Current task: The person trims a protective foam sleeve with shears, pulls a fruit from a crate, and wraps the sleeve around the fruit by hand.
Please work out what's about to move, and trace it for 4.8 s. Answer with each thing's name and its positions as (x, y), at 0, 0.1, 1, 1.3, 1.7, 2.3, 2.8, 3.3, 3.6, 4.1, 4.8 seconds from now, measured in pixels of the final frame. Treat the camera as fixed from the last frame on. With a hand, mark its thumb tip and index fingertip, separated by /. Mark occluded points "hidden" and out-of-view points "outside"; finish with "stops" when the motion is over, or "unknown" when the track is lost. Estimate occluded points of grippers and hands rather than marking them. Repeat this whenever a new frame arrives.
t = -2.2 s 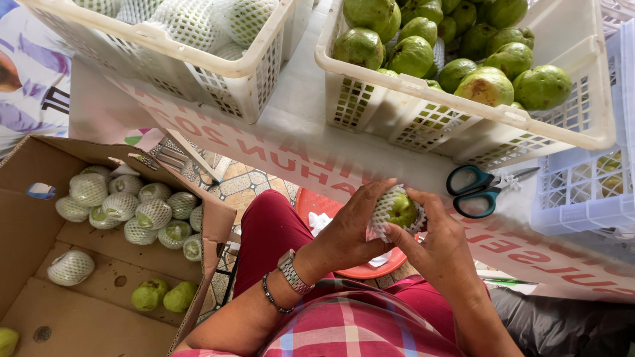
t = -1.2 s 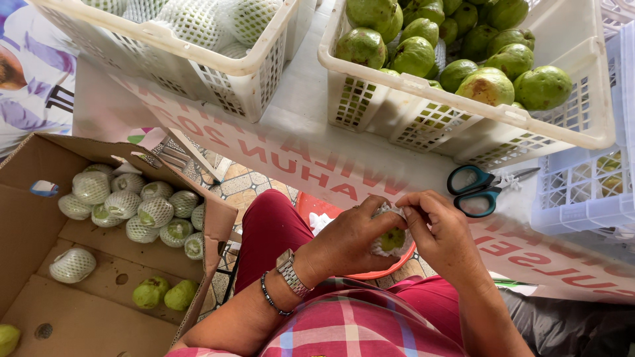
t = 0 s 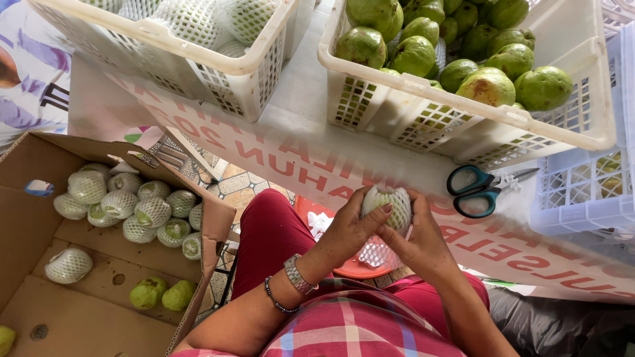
guava in white foam net: (387, 209) (386, 214) (392, 230) (397, 233) (448, 250) (514, 256) (515, 261) (530, 247) (515, 239) (509, 241) (508, 238)
teal-handled scissors: (487, 185) (487, 185) (487, 185) (487, 185) (487, 185) (492, 186) (486, 188) (419, 228) (421, 255) (437, 256) (434, 259)
left hand: (387, 205)/(381, 186) (386, 207)/(384, 191) (387, 257)/(396, 203) (392, 257)/(403, 208) (461, 274)/(453, 221) (473, 199)/(472, 169) (456, 198)/(451, 190) (404, 260)/(406, 247) (420, 278)/(420, 267) (425, 281)/(422, 276) (419, 292)/(407, 289)
right hand: (382, 228)/(402, 192) (379, 236)/(402, 196) (421, 195)/(409, 214) (432, 202)/(414, 204) (488, 231)/(461, 227) (554, 244)/(513, 238) (554, 246)/(521, 249) (590, 243)/(536, 226) (574, 233)/(525, 216) (525, 252)/(541, 241) (529, 250)/(542, 239)

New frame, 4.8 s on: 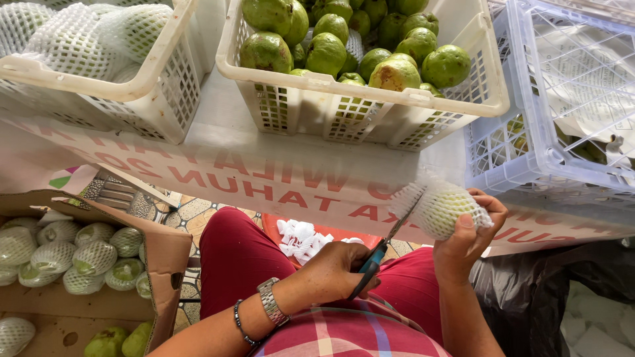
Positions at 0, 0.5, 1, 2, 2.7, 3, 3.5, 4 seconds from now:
guava in white foam net: (446, 210) (439, 216) (436, 221) (455, 231) (472, 233) (479, 233) (485, 237) (464, 243)
teal-handled scissors: (383, 245) (380, 237) (383, 229) (400, 237) (406, 244) (408, 247) (432, 193) (433, 163)
left hand: (376, 281)/(364, 280) (373, 266)/(373, 261) (367, 259)/(378, 237) (389, 266)/(391, 260) (395, 283)/(408, 266) (394, 287)/(405, 278) (442, 232)/(424, 212) (456, 219)/(487, 182)
right hand: (465, 219)/(475, 205) (462, 218)/(465, 201) (464, 207)/(448, 198) (486, 216)/(463, 204) (501, 218)/(477, 209) (509, 217)/(487, 209) (519, 219)/(494, 218) (494, 223)/(464, 221)

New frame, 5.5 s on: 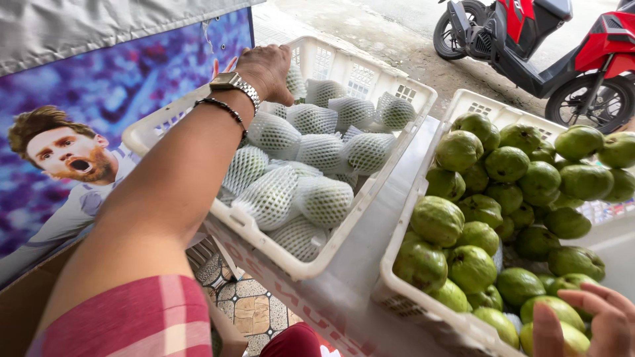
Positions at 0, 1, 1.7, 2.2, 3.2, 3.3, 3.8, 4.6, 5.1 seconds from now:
right hand: (559, 305)/(578, 298) (550, 315)/(551, 308) outside outside outside outside outside outside outside

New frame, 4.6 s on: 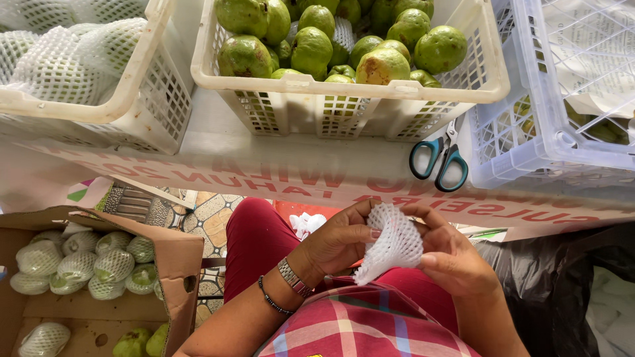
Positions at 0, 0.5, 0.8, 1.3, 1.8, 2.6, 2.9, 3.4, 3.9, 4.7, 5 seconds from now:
white foam net sleeve: (391, 242) (392, 239) (389, 235) (380, 242) (324, 248) (277, 252) (284, 261) (360, 266) (377, 270) (349, 205) (351, 200)
green guava: (241, 14) (241, 14) (241, 14) (241, 14) (241, 14) (250, 12) (322, 9) (367, 194) (381, 204) (418, 182) (410, 200)
left hand: (378, 235)/(388, 213) (369, 230)/(377, 224) (373, 234)/(381, 217) (359, 237)/(372, 226) (318, 240)/(319, 220) (267, 253)/(270, 228) (273, 259)/(271, 233) (350, 252)/(357, 222) (355, 234)/(356, 218) (349, 224)/(345, 215) (346, 227)/(347, 222)
right hand: (424, 257)/(400, 210) (407, 235)/(396, 216) (398, 234)/(398, 207) (403, 228)/(401, 224) (363, 179)/(360, 149) (290, 33)/outside (364, 25)/(339, 8) (396, 193)/(365, 181) (412, 192)/(372, 193) (454, 175)/(408, 177) (454, 185)/(403, 186)

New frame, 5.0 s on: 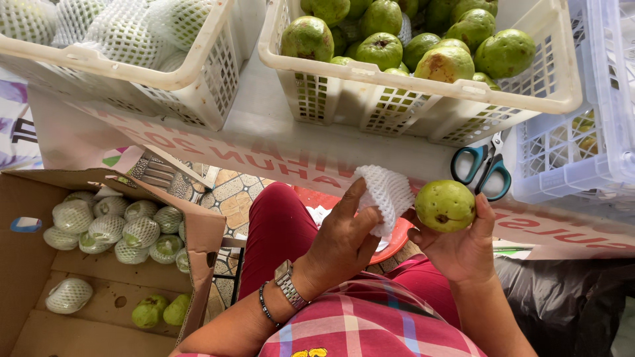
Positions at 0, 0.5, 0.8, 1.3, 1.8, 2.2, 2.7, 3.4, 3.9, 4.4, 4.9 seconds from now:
white foam net sleeve: (383, 198) (394, 221) (392, 237) (383, 228) (395, 279) (412, 267) (388, 259) (382, 257) (388, 252) (387, 252) (395, 220)
green guava: (444, 205) (440, 211) (452, 221) (450, 224) (435, 191) (416, 200) (402, 220) (392, 233) (393, 232) (390, 235) (396, 225)
left hand: (375, 224)/(377, 219) (380, 248)/(388, 245) (356, 198)/(366, 191) (363, 194)/(371, 197) (397, 249)/(410, 252) (413, 237)/(416, 229) (401, 224)/(408, 216) (387, 202)/(388, 209) (382, 193)/(387, 208) (384, 197)/(388, 212) (384, 237)/(384, 179)
right hand: (488, 195)/(435, 191) (480, 200)/(435, 191) (498, 214)/(446, 195) (493, 223)/(439, 199) (475, 185)/(412, 183) (447, 196)/(391, 193) (427, 205)/(389, 213) (407, 230)/(389, 211) (418, 208)/(385, 221) (411, 209)/(381, 222) (409, 196)/(388, 201)

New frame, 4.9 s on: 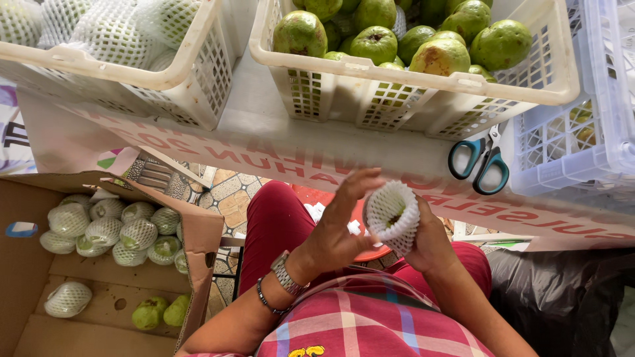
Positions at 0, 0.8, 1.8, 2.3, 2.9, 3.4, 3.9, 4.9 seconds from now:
white foam net sleeve: (392, 216) (385, 193) (373, 198) (373, 196) (385, 192) (380, 194) (402, 227) (400, 227)
green guava: (393, 221) (387, 203) (372, 207) (369, 201) (384, 194) (375, 190) (397, 229) (397, 227)
left hand: (380, 234)/(379, 176) (386, 221)/(361, 164) (383, 220)/(364, 189) (374, 213)/(361, 184) (364, 205)/(371, 175) (383, 231)/(397, 205) (378, 219)/(374, 208) (364, 229)/(371, 204)
right hand: (406, 191)/(385, 197) (392, 220)/(403, 176) (402, 213)/(393, 199) (396, 223)/(395, 208) (376, 227)/(413, 171) (389, 218)/(402, 175) (415, 228)/(402, 191) (430, 214)/(387, 205)

